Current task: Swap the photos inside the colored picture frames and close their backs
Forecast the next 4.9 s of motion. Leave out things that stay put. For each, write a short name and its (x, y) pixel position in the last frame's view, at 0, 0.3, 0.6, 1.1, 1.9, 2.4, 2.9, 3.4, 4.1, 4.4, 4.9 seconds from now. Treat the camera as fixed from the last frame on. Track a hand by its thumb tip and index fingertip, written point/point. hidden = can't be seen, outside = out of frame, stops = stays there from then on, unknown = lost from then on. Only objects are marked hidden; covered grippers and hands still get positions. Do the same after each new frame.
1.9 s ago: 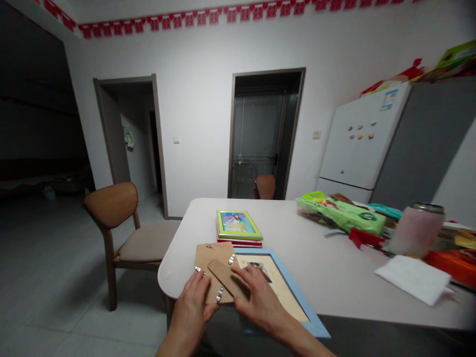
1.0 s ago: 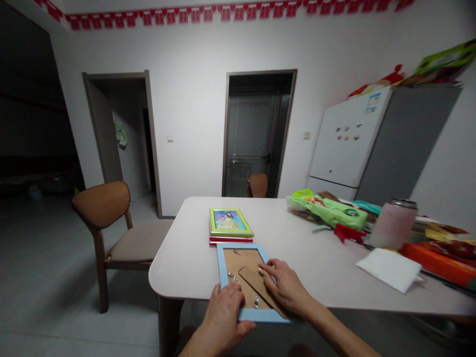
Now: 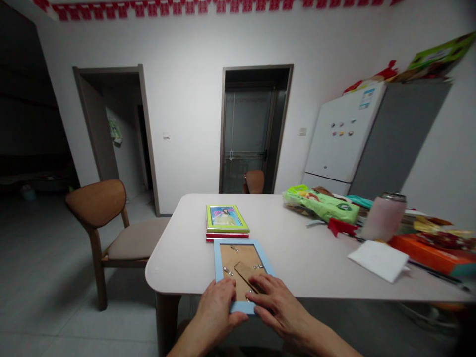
light blue picture frame: (242, 273) (241, 273) (241, 274) (238, 276) (245, 280) (268, 248) (305, 255) (303, 259) stops
brown backing board of the blue frame: (242, 272) (240, 271) (239, 271) (236, 273) (245, 279) (263, 247) hidden hidden hidden hidden hidden
lime green picture frame: (226, 218) (226, 218) (226, 218) (226, 218) (226, 218) (226, 218) (226, 218) (226, 218) (227, 234) (238, 249) (240, 275)
photo of a woman in a yellow dress: (225, 217) (225, 217) (225, 217) (225, 217) (225, 217) (225, 217) (225, 217) (225, 217) (227, 232) hidden hidden
left hand: (245, 319)/(239, 296) (243, 322)/(237, 295) (239, 324)/(233, 298) (239, 325)/(233, 297) (256, 338)/(249, 297) (273, 277)/(269, 263) (289, 279)/(286, 259) (280, 281)/(273, 262) (218, 241)/(220, 238) (233, 256)/(230, 241) (261, 313)/(270, 295)
right hand: (257, 308)/(245, 301) (253, 303)/(241, 289) (233, 276)/(224, 273) (231, 266)/(226, 268) (243, 242)/(243, 248) (267, 269)/(254, 264) (326, 255)/(323, 248) (312, 247)/(307, 243) (235, 258)/(228, 247) (246, 245)/(244, 232) (261, 275)/(250, 268)

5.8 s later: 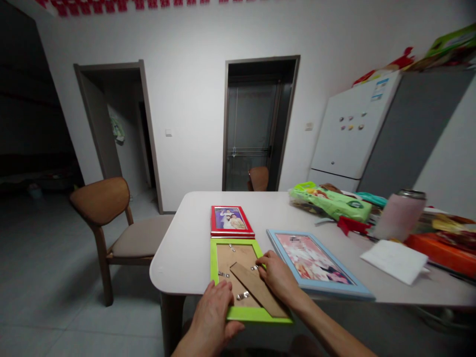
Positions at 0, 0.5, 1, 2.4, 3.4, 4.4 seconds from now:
lime green picture frame: (244, 278) (242, 277) (242, 275) (244, 276) (250, 277) (252, 268)
brown backing board of the green frame: (244, 277) (241, 277) (237, 274) (240, 276) (190, 270) (171, 274)
photo of a woman in a yellow dress: hidden hidden hidden hidden (246, 274) (244, 259)
left hand: (237, 333)/(236, 298) (237, 332)/(236, 291) (238, 331)/(237, 292) (240, 330)/(238, 295) (175, 268)/(173, 262) (263, 284)/(270, 269)
right hand: (261, 266)/(254, 265) (249, 268)/(244, 265) (223, 268)/(221, 271) (249, 280)/(242, 270) (266, 271)/(265, 259) (264, 251)/(266, 234)

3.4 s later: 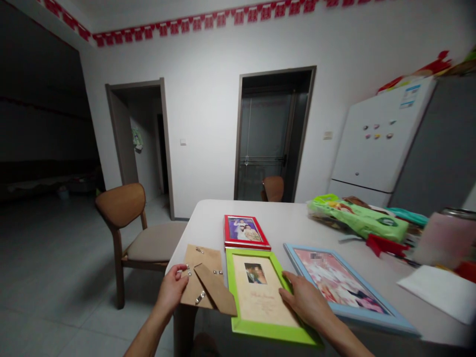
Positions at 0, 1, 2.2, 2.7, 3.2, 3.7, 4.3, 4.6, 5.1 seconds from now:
lime green picture frame: (266, 293) (270, 283) (271, 295) stops
brown backing board of the green frame: (206, 279) (199, 280) (199, 280) (199, 280) (199, 280) (199, 280) (199, 280) (206, 278) (213, 271)
photo of a woman in a yellow dress: (262, 289) (261, 272) (231, 285) (227, 283) (243, 250) (279, 289) (268, 287) (267, 290) (272, 291)
left hand: (191, 275)/(188, 269) (284, 301)/(291, 286) (206, 300)/(209, 283) (225, 325)/(234, 292) (233, 277)/(235, 261) (246, 306)/(240, 278) (247, 322)/(247, 290) (200, 314)/(207, 280) (196, 291)/(211, 276)
right hand: (284, 288)/(283, 275) (283, 265)/(284, 248) (278, 284)/(271, 272) (247, 286)/(238, 278) (252, 264)/(247, 259) (289, 270)/(277, 265) (278, 271)/(279, 275) (276, 273)/(277, 272) (222, 287)/(220, 271)

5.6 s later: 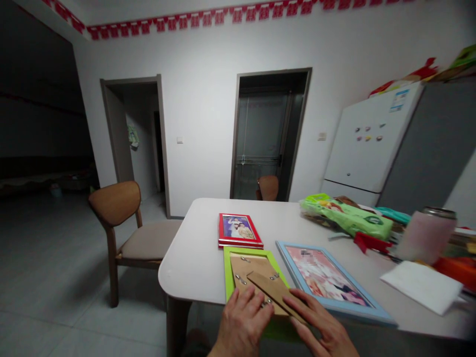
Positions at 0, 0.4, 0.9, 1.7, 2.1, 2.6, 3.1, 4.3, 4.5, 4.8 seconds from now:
lime green picture frame: (260, 288) (257, 284) (257, 285) (257, 286) (256, 285) (255, 286) (255, 286) (259, 289) (261, 274) (286, 264)
brown backing board of the green frame: (258, 283) (260, 282) (258, 282) (258, 286) (257, 283) (252, 281) (247, 282) (258, 288) (269, 273) hidden
left hand: (267, 320)/(275, 307) (259, 321)/(264, 309) (256, 336)/(252, 303) (258, 335)/(252, 298) (257, 336)/(252, 298) (255, 336)/(251, 304) (254, 339)/(251, 311) (263, 337)/(267, 309) (266, 318)/(269, 287) (289, 272)/(274, 254)
right hand: (292, 321)/(282, 299) (282, 320)/(273, 298) (273, 282)/(268, 278) (274, 288)/(267, 279) (266, 317)/(256, 317) (249, 285)/(238, 282) (243, 288)/(232, 289) (273, 258)/(270, 261) (294, 276)/(286, 272) (297, 274)/(289, 262)

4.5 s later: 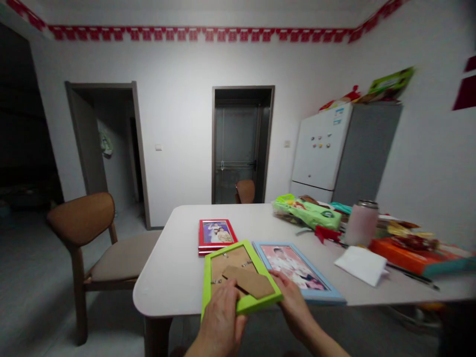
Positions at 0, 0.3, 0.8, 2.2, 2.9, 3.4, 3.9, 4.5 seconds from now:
lime green picture frame: (237, 277) (254, 264) (295, 265) (296, 270) stops
photo of a woman in a yellow dress: hidden (258, 255) (295, 264) stops
red picture frame: (217, 233) (217, 233) hidden (229, 253) (230, 296) stops
left hand: (241, 320)/(244, 288) (256, 271)/(245, 256) (285, 294)/(283, 279) (229, 282)/(224, 259) (247, 350)/(245, 309) (228, 353)/(223, 314) (228, 354)/(223, 313) (228, 355)/(221, 307)
right hand: (266, 274)/(260, 272) (267, 272)/(261, 262) (316, 263)/(310, 255) (242, 252)/(236, 241) (252, 289)/(245, 278) (248, 285)/(243, 287) (229, 277)/(224, 273) (220, 266)/(220, 270)

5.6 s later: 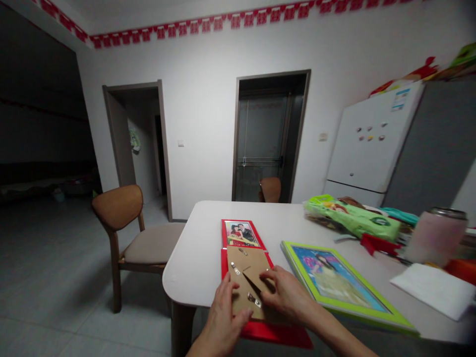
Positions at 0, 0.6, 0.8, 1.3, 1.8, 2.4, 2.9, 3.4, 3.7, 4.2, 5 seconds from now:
red picture frame: (259, 299) (259, 299) (259, 299) (262, 286) (262, 285) (262, 294) stops
brown backing board of the red frame: (253, 281) (196, 280) (197, 282) (187, 279) stops
purple wedding photo: hidden (255, 290) (255, 290) (258, 284) (239, 254) (221, 284) (223, 285) (222, 277) (234, 265) (264, 286) (258, 288)
left hand: (246, 312)/(239, 286) (184, 280)/(186, 270) (183, 281)/(184, 269) (240, 293)/(239, 272) (244, 279)/(246, 256) (199, 299)/(199, 284) (195, 298)/(198, 283) (229, 313)/(234, 279) (224, 270)/(223, 255) (243, 315)/(242, 288) (219, 329)/(220, 288)
right hand: (266, 290)/(259, 280) (268, 282)/(265, 274) (274, 290)/(271, 281) (281, 276)/(280, 258) (276, 273)/(274, 252) (282, 288)/(278, 283) (252, 281)/(248, 269) (235, 265)/(230, 261) (246, 262)/(240, 259) unknown

